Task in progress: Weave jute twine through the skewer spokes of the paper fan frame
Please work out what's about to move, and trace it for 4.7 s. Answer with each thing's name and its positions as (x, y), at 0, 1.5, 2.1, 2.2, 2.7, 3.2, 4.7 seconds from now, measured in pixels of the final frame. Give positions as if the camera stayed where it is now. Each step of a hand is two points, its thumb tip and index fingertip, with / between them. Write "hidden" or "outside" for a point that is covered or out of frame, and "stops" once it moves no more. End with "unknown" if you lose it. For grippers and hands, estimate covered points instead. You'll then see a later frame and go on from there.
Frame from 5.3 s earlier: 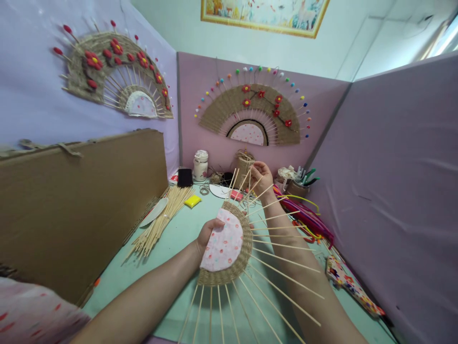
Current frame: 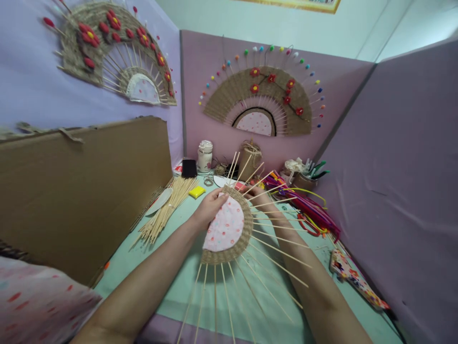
paper fan frame with skewer spokes: (231, 226) (231, 229) (236, 235) (236, 235) (237, 236) (236, 234) (226, 234)
jute twine strand: (247, 194) (253, 196) (253, 178) (251, 176) (250, 173) (255, 184) (264, 209)
left hand: (231, 195)/(232, 193) (232, 198)/(227, 193) (237, 203)/(232, 198) (237, 203)/(233, 197) (238, 204)/(233, 199) (237, 202)/(232, 196) (227, 196)/(227, 192)
right hand: (242, 189)/(242, 187) (253, 192)/(252, 191) (254, 167)/(256, 169) (253, 164)/(254, 166) (252, 160)/(254, 162) (262, 174)/(263, 176) (261, 204)/(260, 203)

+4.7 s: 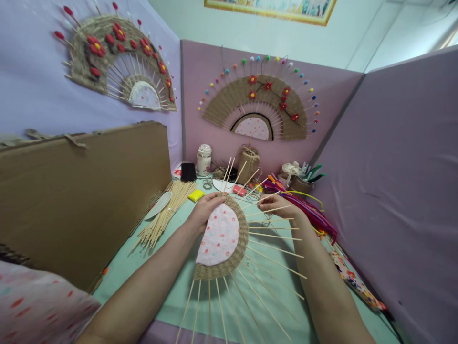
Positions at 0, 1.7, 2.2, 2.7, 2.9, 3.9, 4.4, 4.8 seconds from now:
paper fan frame with skewer spokes: (226, 237) (224, 227) (228, 232) (230, 237) stops
jute twine strand: (263, 212) (251, 223) (252, 219) (252, 223) (252, 225) (254, 223) (255, 220) (263, 209)
left hand: (227, 199)/(227, 195) (218, 192)/(216, 188) (223, 196)/(223, 192) (230, 203)/(233, 208) (232, 207)/(231, 206) (230, 207)/(232, 199) (229, 207)/(230, 195) (229, 208)/(229, 196)
right hand: (260, 207)/(260, 206) (251, 225)/(251, 226) (239, 212)/(234, 195) unknown

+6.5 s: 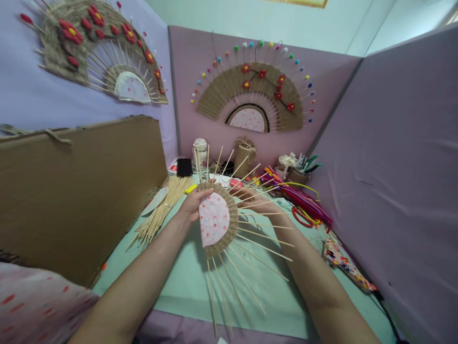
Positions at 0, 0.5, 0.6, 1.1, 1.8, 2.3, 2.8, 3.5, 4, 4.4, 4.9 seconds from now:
paper fan frame with skewer spokes: (219, 219) (221, 217) (222, 220) (226, 234) (224, 219) (223, 217) (220, 216) (217, 213) (210, 205) stops
jute twine strand: (247, 216) (251, 220) (252, 221) (262, 222) (265, 220) (266, 219) (263, 205) (262, 200) (241, 215) stops
left hand: (215, 191)/(215, 181) (215, 192)/(215, 189) (216, 194)/(217, 192) (225, 206)/(228, 208) (219, 204)/(223, 201) (218, 202)/(222, 199) (216, 202)/(220, 199) (212, 198)/(216, 194) (204, 192)/(207, 187) stops

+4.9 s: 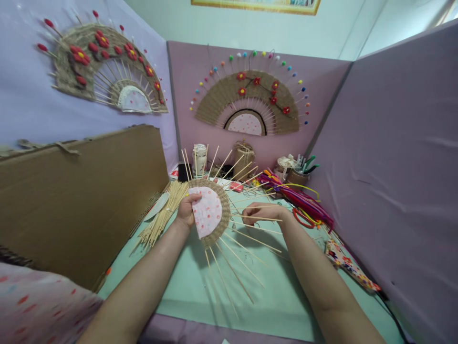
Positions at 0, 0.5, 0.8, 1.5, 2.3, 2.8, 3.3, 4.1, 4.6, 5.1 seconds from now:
paper fan frame with skewer spokes: (211, 210) (210, 211) (211, 212) (213, 212) (220, 208) (218, 205) (215, 205) (214, 206) (214, 209) (213, 210)
jute twine strand: (238, 217) (237, 218) (241, 213) (241, 232) (244, 221) (245, 222) (245, 222) (246, 222) (248, 223) (251, 219)
left hand: (203, 198)/(208, 192) (203, 199)/(208, 193) (203, 199)/(209, 194) (204, 199)/(210, 193) (213, 199)/(217, 192) (212, 201)/(220, 194) (207, 200)/(217, 191) (205, 201)/(216, 191) stops
right hand: (247, 224)/(249, 226) (245, 220)/(248, 224) (253, 203)/(253, 206) (242, 224)/(238, 224) (233, 195)/(232, 193) (233, 192)/(231, 193) (234, 195)/(229, 194) (233, 195)/(231, 197) (233, 205)/(227, 206) (243, 208)/(240, 207)

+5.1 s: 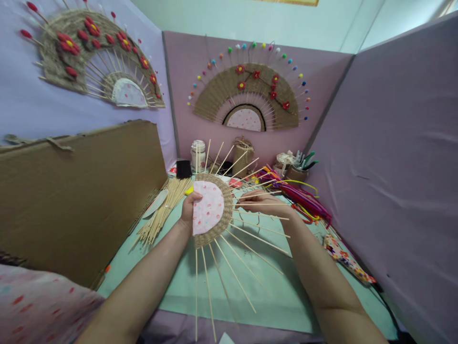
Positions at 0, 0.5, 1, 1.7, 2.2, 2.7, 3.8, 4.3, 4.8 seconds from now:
paper fan frame with skewer spokes: (212, 206) (209, 205) (211, 207) (202, 198) (208, 202) (205, 201) (200, 196) stops
jute twine strand: (250, 216) (255, 214) (266, 207) (250, 218) (248, 231) (251, 225) (268, 212) (222, 221) (216, 227)
left hand: (202, 198)/(214, 187) (199, 197)/(210, 185) (202, 198)/(210, 190) (192, 190)/(199, 179) (197, 192)/(208, 183) (195, 191)/(204, 181) (189, 188)/(196, 178) (184, 187)/(189, 175) (187, 188)/(196, 178)
right hand: (242, 204)/(240, 204) (262, 197)/(262, 200) (273, 182)/(272, 186) (246, 208)/(246, 211) (233, 232)/(232, 234) (239, 223)/(236, 226) (268, 187)/(264, 186) (224, 229)/(221, 234) (221, 235)/(214, 240)

